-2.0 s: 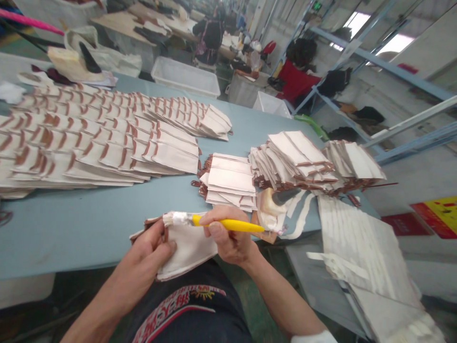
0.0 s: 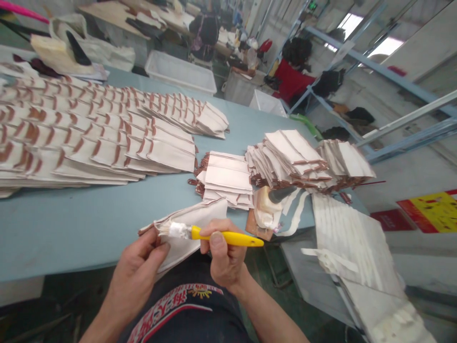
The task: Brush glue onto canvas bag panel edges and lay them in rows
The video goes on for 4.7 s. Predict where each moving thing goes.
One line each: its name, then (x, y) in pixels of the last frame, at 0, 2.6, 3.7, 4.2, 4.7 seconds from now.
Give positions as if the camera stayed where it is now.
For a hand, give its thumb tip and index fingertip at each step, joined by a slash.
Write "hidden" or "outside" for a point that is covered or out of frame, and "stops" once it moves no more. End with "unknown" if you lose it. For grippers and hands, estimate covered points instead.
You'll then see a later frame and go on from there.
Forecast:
yellow-handled glue brush: (211, 235) (226, 243) (212, 224) (221, 199) (207, 185)
cream canvas bag panel with brown trim: (187, 233) (178, 238) (166, 223) (167, 225) (183, 230)
left hand: (171, 238)/(168, 252) (172, 252)/(164, 276) (165, 248)/(173, 259) (168, 246)/(182, 252) (180, 259)/(193, 244)
right hand: (212, 233)/(196, 238) (232, 239)/(206, 239) (218, 209)/(207, 230) (225, 187)/(211, 198) (206, 188)/(193, 185)

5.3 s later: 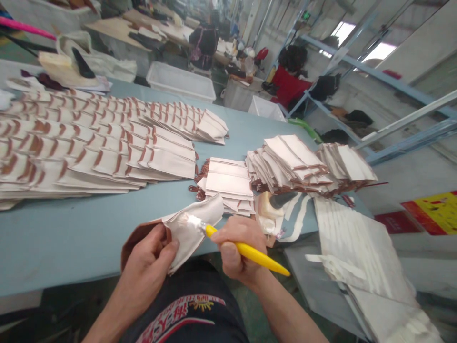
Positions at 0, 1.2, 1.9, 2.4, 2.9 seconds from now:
yellow-handled glue brush: (232, 244) (230, 245) (225, 267) (209, 269) (205, 290)
cream canvas bag panel with brown trim: (177, 234) hidden (167, 228) (158, 237) (159, 237)
right hand: (220, 239)/(205, 243) (221, 244)/(208, 243) (225, 261)/(204, 266) (194, 259)/(183, 272) (184, 276)/(178, 292)

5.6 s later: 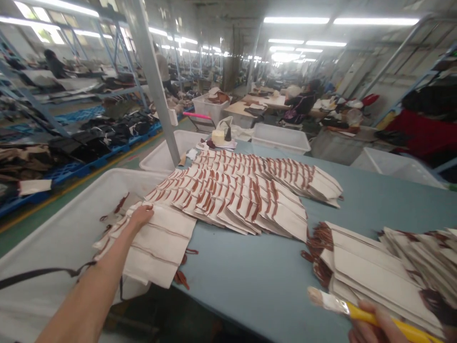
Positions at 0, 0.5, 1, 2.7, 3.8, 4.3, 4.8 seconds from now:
yellow-handled glue brush: hidden (373, 319) outside outside outside outside outside
cream canvas bag panel with brown trim: hidden hidden (430, 272) (430, 272) hidden outside outside

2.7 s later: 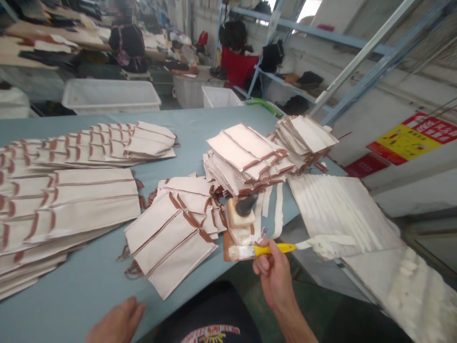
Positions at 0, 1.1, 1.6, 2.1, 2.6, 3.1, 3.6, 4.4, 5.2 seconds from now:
yellow-handled glue brush: (262, 251) (268, 256) (181, 253) (143, 300) outside outside hidden outside hidden
cream canvas bag panel with brown trim: (170, 244) hidden (144, 310) outside outside outside outside outside outside
right hand: (267, 236)/(261, 247) (276, 244)/(266, 252) (166, 259)/(156, 248) (119, 321)/(118, 297) outside unknown

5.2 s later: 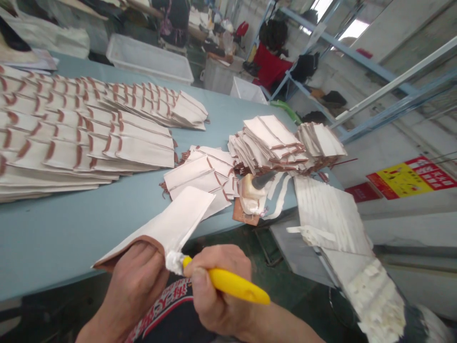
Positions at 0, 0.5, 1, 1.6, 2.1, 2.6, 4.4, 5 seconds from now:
yellow-handled glue brush: (214, 276) (245, 229) (248, 240) (236, 234) (231, 248) (248, 269) (235, 198) (247, 214)
cream canvas bag panel with brown trim: (163, 229) (186, 243) (196, 262) (196, 261) (192, 268) (184, 265) (190, 240) (188, 236)
left hand: (162, 256)/(169, 269) (173, 243)/(176, 245) (178, 253)/(178, 256) (186, 263)/(186, 249) (189, 269)/(189, 247) (187, 267)/(185, 242) (174, 245)/(177, 235) (174, 255)/(181, 254)
right hand: (193, 265)/(185, 275) (249, 215)/(231, 229) (225, 237)/(210, 239) (225, 234)/(210, 237) (218, 247)/(204, 250) (242, 273)/(222, 273) (220, 191)/(208, 187) (233, 205)/(222, 207)

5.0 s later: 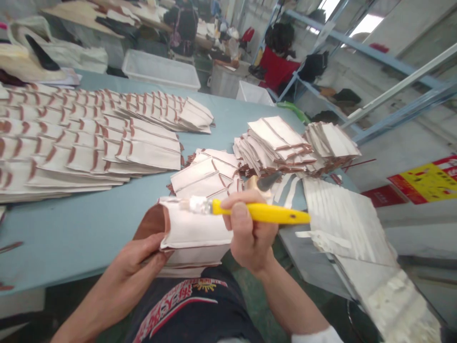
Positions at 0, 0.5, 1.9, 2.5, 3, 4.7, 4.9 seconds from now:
yellow-handled glue brush: (243, 211) (232, 240) (246, 216) (231, 198) (223, 174) (217, 230) (225, 210)
cream canvas bag panel with brown trim: (189, 233) (179, 216) (189, 232) (192, 229) (196, 216) (177, 217) (181, 220)
left hand: (175, 251)/(182, 251) (181, 235)/(179, 252) (185, 227)/(186, 222) (184, 223)/(186, 216) (179, 225)/(185, 223) (170, 227)/(165, 247) (174, 219)/(171, 230)
right hand: (228, 201)/(218, 204) (219, 233)/(203, 242) (218, 210)/(205, 214) (219, 196)/(208, 199) (216, 171)/(207, 169) (193, 231)/(185, 231) (220, 210)/(207, 215)

